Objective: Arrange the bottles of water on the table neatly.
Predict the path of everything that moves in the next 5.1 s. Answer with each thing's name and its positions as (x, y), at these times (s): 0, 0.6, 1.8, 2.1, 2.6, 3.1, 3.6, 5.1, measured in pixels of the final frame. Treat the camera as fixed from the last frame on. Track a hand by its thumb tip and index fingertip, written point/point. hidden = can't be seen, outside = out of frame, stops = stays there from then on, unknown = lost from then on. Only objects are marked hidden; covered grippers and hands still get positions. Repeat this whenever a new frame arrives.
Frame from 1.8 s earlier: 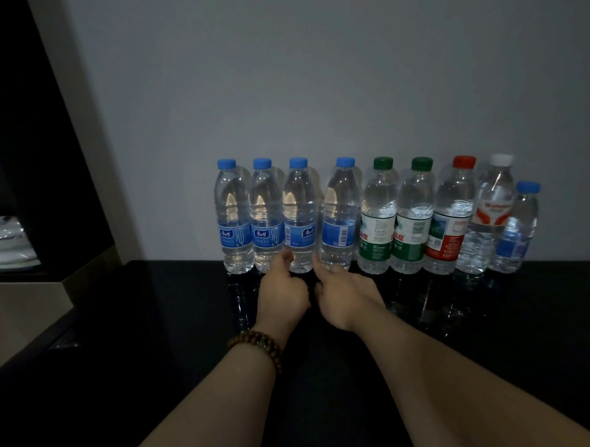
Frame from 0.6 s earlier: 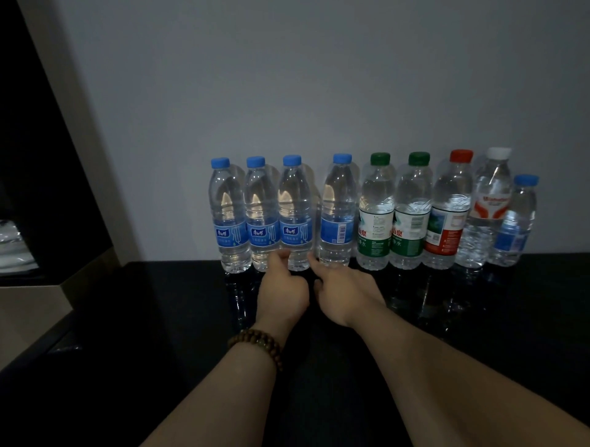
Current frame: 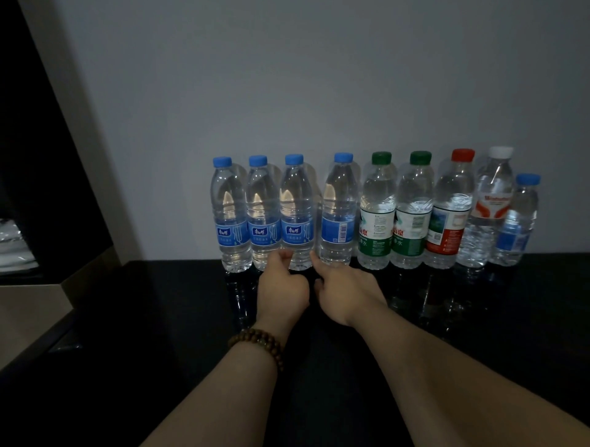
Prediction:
left hand: (297, 285)/(295, 253) (290, 277)/(290, 259) (327, 271)/(330, 250) (331, 282)/(332, 247) (331, 285)/(331, 247) (329, 283)/(330, 249) (332, 283)/(332, 252) (336, 281)/(333, 255)
right hand: (315, 277)/(310, 246) (314, 276)/(309, 247) (357, 268)/(358, 262) (350, 271)/(352, 249) (350, 272)/(353, 253) (351, 270)/(352, 251) (351, 267)/(349, 247) (345, 269)/(344, 257)

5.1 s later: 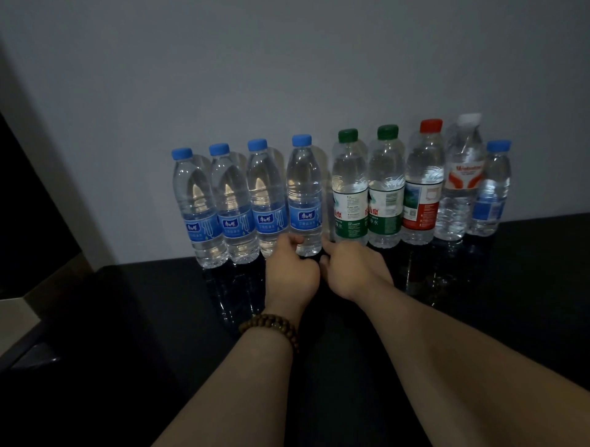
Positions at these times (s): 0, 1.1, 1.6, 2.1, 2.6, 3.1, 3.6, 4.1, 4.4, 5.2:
left hand: (311, 267)/(307, 241) (299, 265)/(302, 246) (302, 268)/(306, 247) (301, 268)/(305, 247) (320, 259)/(325, 249) (343, 263)/(341, 250) (360, 249)/(352, 227) (357, 255)/(353, 224) (358, 251)/(357, 231) (359, 256)/(359, 232)
right hand: (322, 253)/(321, 242) (319, 255)/(322, 243) (321, 255)/(321, 239) (321, 255)/(319, 239) (353, 257)/(355, 266) (379, 248)/(373, 246) (381, 257)/(370, 246) (379, 254)/(366, 237) (377, 254)/(363, 235) (372, 254)/(363, 246)

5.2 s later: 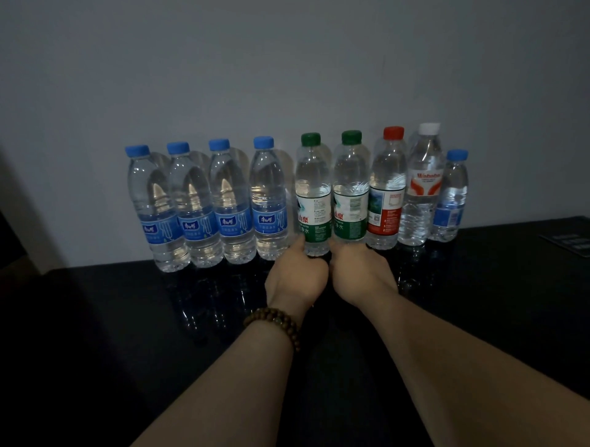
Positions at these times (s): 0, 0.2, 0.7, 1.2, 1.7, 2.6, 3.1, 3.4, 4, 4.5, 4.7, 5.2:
left hand: (322, 261)/(323, 237) (317, 263)/(318, 237) (316, 266)/(314, 226) (316, 265)/(311, 230) (317, 263)/(315, 229) (312, 260)/(307, 230) (307, 260)/(302, 230) (306, 259)/(299, 230) (299, 256)/(302, 241) (298, 255)/(300, 240) (301, 253)/(311, 256) (347, 257)/(349, 262)
right hand: (335, 258)/(328, 250) (336, 258)/(329, 242) (335, 257)/(331, 247) (336, 258)/(331, 238) (334, 258)/(329, 246) (334, 259)/(326, 236) (335, 260)/(323, 233) (335, 260)/(323, 236) (333, 260)/(318, 234) (333, 262)/(316, 237) (348, 243)/(342, 247) (373, 240)/(369, 245)

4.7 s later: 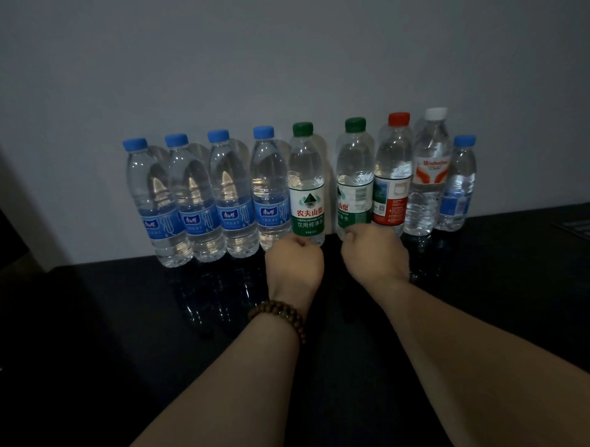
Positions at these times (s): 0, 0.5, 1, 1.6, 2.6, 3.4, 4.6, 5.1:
left hand: (305, 246)/(315, 248) (352, 248)/(354, 254) (363, 247)/(358, 231) (357, 250)/(348, 222) (355, 252)/(345, 215) (348, 250)/(356, 237) (346, 248)/(353, 233) (345, 246)/(348, 234)
right hand: (352, 234)/(347, 239) (378, 231)/(374, 236) (381, 230)/(370, 221) (378, 235)/(359, 222) (370, 242)/(353, 219) stops

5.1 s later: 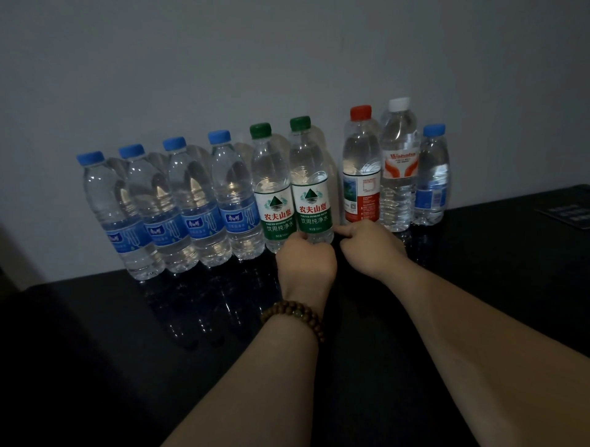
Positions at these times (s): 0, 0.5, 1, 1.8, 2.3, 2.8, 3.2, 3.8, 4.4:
left hand: (314, 248)/(316, 235) (298, 239)/(298, 236) (299, 242)/(281, 230) (300, 241)/(266, 212) (301, 242)/(267, 212) (345, 245)/(348, 223) (364, 261)/(359, 212) stops
right hand: (344, 243)/(327, 220) (334, 237)/(338, 246) (319, 240)/(312, 231) (322, 236)/(318, 188) (328, 238)/(317, 191) (392, 199)/(384, 206) (395, 210)/(380, 206) (389, 216)/(376, 220) (386, 217)/(374, 224)

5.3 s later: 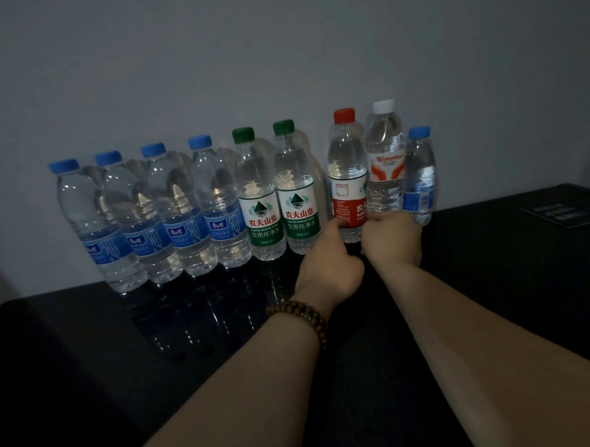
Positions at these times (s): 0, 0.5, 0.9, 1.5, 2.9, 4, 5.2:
red-capped water bottle: (348, 176) (345, 177) (343, 177) (344, 176) (337, 177) stops
left hand: (352, 263)/(350, 218) (350, 260)/(347, 223) (347, 256)/(346, 225) (353, 259)/(345, 228) (348, 255)/(353, 241) (340, 249)/(347, 243) (320, 246)/(314, 228)
right hand: (373, 223)/(358, 225) (374, 222)/(360, 227) (374, 224)/(359, 229) (368, 225)/(355, 227) (364, 227)/(348, 228) (360, 226)/(349, 218) (349, 234)/(329, 220)

